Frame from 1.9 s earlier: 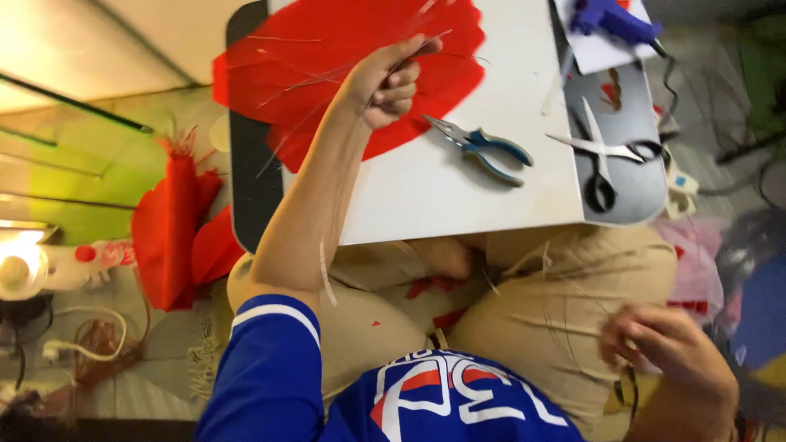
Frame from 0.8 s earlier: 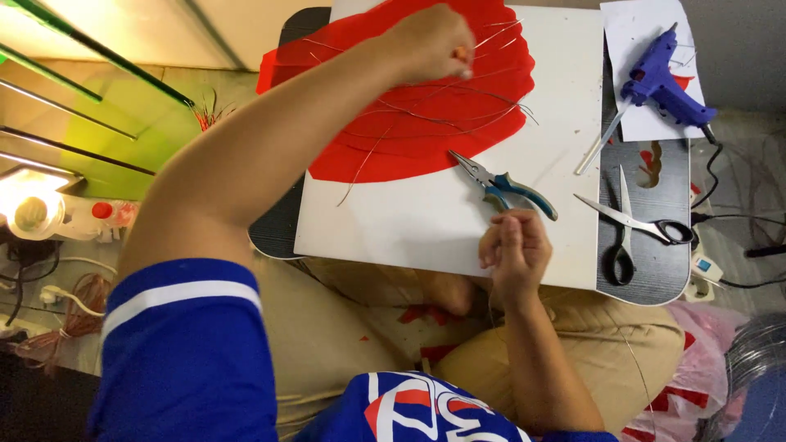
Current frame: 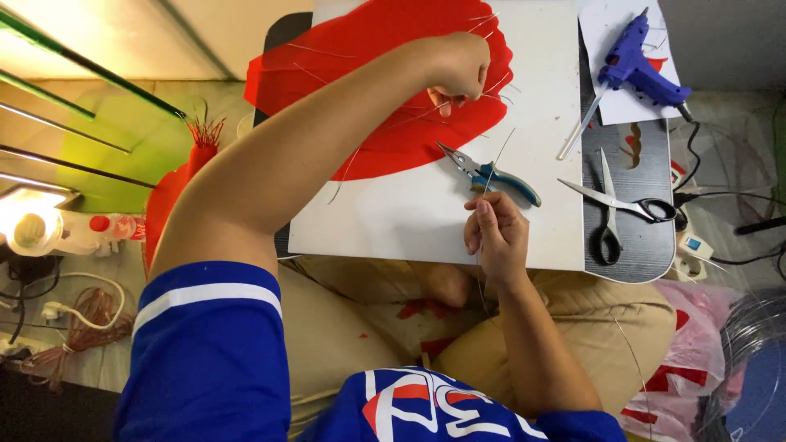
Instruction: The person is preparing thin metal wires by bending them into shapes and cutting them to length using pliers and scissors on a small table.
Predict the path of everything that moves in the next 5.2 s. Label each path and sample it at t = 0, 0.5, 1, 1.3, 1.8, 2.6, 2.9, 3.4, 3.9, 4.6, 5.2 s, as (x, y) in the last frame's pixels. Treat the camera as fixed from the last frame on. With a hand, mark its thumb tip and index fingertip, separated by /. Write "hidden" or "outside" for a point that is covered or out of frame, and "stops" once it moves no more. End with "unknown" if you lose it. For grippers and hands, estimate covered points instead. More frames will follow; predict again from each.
long thin silver wire: (484, 203) (506, 208) (436, 235) (435, 233) (428, 241) (430, 229) (444, 213) (450, 201) (440, 212) (436, 212) (435, 217)
short thin silver wire piece: (473, 96) (458, 143) (448, 175) (438, 172) (431, 174) (431, 184) (436, 200) (448, 176) (443, 182) (442, 182) (439, 188)
left hand: (462, 95)/(465, 100) (461, 128)/(465, 120) (447, 181)/(450, 173) (435, 159)/(440, 151) (426, 153)/(433, 133) (431, 160)/(438, 153) (441, 168)/(447, 158) (446, 157)/(454, 147) (448, 161)/(451, 150) (443, 166)/(449, 155) (439, 165)/(447, 157)
right hand: (482, 201)/(470, 208) (510, 178)/(492, 186) (442, 198)/(438, 206) (434, 211)/(430, 215) (428, 223)/(424, 221) (437, 224)/(427, 227) (451, 215)/(438, 225) (450, 208)/(431, 196) (445, 212)/(425, 202) (444, 214)/(426, 209) (446, 216)/(429, 209)

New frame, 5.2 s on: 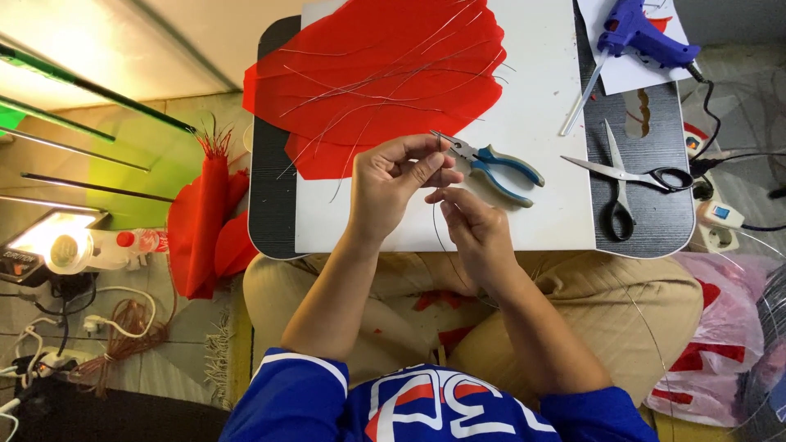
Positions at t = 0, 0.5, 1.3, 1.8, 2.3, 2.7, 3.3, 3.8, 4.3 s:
long thin silver wire: (437, 209) (437, 208) (439, 193) (470, 229) (485, 233) (511, 273) (507, 282) (502, 294) (510, 307)
short thin silver wire piece: (438, 178) (434, 177) (426, 151) (441, 142) (446, 133) (439, 134) (421, 103) (415, 95) (391, 105)
left hand: (437, 154)/(444, 145) (427, 147)/(431, 143) (416, 101)/(417, 92) (434, 101)/(438, 89) (439, 102)/(441, 77) (428, 84)/(428, 56) (438, 122)/(445, 100) (441, 128)/(447, 115) (427, 135)/(433, 125)
right hand: (450, 207)/(431, 201) (445, 199)/(428, 194) (434, 177)/(419, 191) (445, 156)/(434, 166) (451, 137)/(444, 154) (454, 149)/(446, 168) (456, 151)/(449, 168) (452, 174)/(439, 182) (456, 194)/(452, 196)

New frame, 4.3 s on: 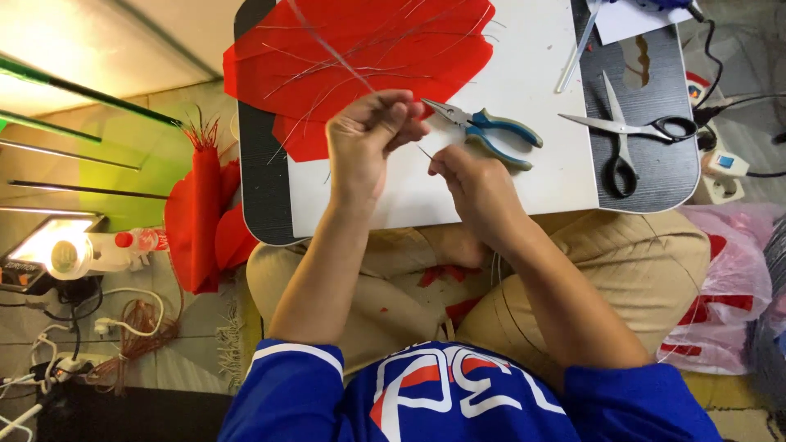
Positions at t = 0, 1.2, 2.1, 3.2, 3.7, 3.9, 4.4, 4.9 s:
long thin silver wire: (500, 282) (530, 285) (540, 308) (532, 307) (526, 306) (516, 307) (518, 301) (510, 287)
short thin silver wire piece: (362, 81) (364, 289) (372, 279) (346, 286) (341, 291) (331, 291) (311, 284) (294, 284)
left hand: (403, 111)/(408, 99) (439, 242)/(464, 233) (472, 261)/(471, 281) (464, 235)/(482, 233) (455, 229)/(472, 238) (444, 220)/(462, 221) (445, 239)/(469, 236) (434, 215)/(448, 228)
right hand: (438, 170)/(434, 173) (478, 256)/(497, 265) (534, 240)/(525, 268) (504, 206)/(502, 232) (488, 221)/(491, 223) (474, 205)/(494, 215) (480, 222)/(480, 236) (488, 157)/(508, 132)

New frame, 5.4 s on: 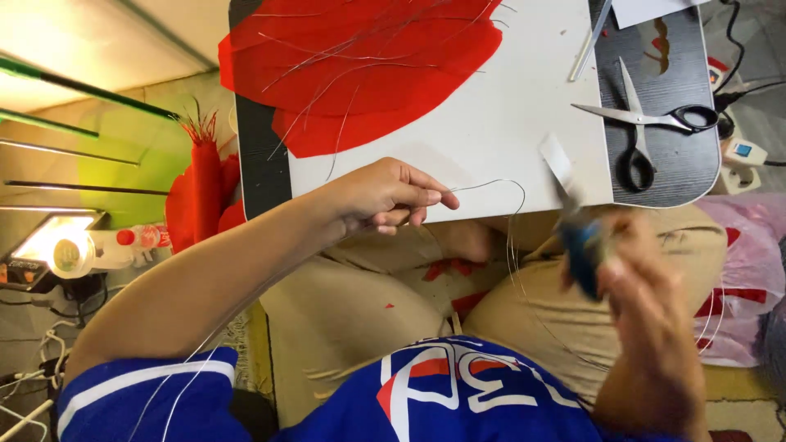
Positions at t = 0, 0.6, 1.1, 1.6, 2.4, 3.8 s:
blue-handled needle-nose pliers: (580, 227) (536, 224) (511, 205) (504, 206) (492, 149) (503, 47)
long thin silver wire: (513, 264) (530, 290) (525, 286) (527, 288) (515, 269) (522, 256)
short thin silver wire piece: (276, 276) (296, 287) (293, 299) (271, 314) (287, 261) (378, 28)
left hand: (436, 195)/(453, 208) (478, 186)/(496, 186) (472, 190)/(490, 186) (463, 183)/(478, 180) (452, 129)/(469, 121) (431, 28)/(446, 27)
right hand: (599, 261)/(565, 264) (562, 250)/(523, 242) (537, 232)/(537, 267) (521, 223)/(532, 263) (487, 158)/(477, 172) (490, 75)/(512, 87)

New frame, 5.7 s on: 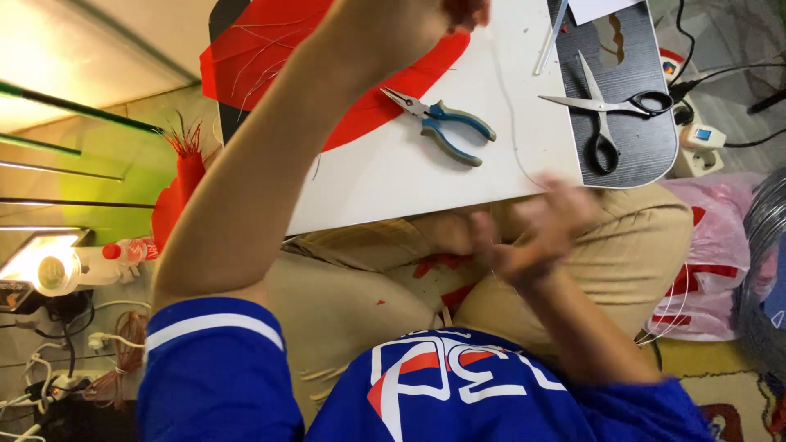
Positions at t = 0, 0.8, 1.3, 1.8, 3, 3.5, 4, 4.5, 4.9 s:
long thin silver wire: (513, 129) (498, 249) (523, 232) hidden (481, 74) (462, 30) (473, 4) (423, 29) (409, 87)
left hand: (458, 18)/(470, 22) (354, 174)/(384, 181) (339, 216)/(345, 217) (377, 91)/(375, 97) (358, 75)/(367, 75) (364, 89)/(371, 88) (341, 22)/(346, 19) (361, 39)/(365, 31) (323, 28)/(321, 15)
right hand: (474, 209)/(520, 176) (693, 219)/(699, 219) unknown

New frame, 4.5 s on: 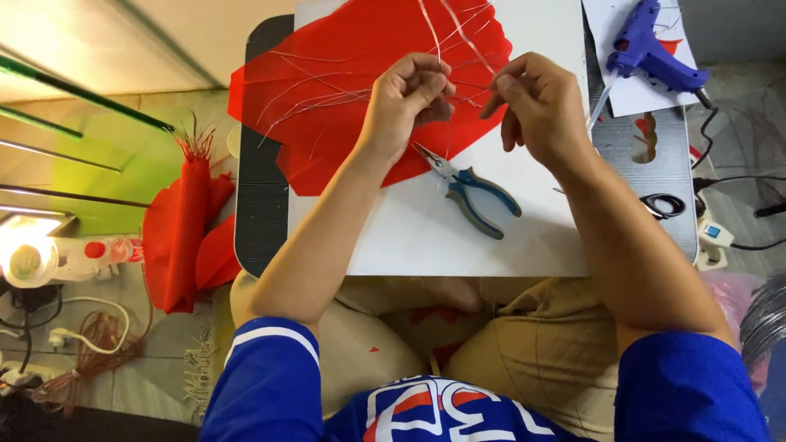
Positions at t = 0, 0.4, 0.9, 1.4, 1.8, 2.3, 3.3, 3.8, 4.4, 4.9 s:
long thin silver wire: (491, 74) (462, 124) (460, 132) (457, 159) (452, 163) (478, 107) (466, 111) (465, 123) stops
short thin silver wire piece: (437, 52) (406, 56) (410, 62) (389, 66) (385, 51) (449, 88) (451, 93) (451, 104) (444, 98) (452, 100)
left hand: (440, 78)/(445, 71) (402, 60)/(403, 48) (402, 56)/(405, 49) (369, 47)/(371, 29) (366, 32)/(374, 20) (438, 86)/(431, 64) (438, 81)/(433, 60) (427, 78)/(431, 62) (426, 75)/(428, 61) (439, 82)/(441, 66)
right hand: (505, 82)/(498, 86) (461, 138)/(469, 125) (468, 146)/(458, 140) (464, 170)/(448, 163) (456, 174)/(445, 169) (476, 102)/(480, 114) (470, 114)/(471, 119) (468, 117)/(465, 128) (465, 122)/(457, 112) (466, 122)/(458, 125)

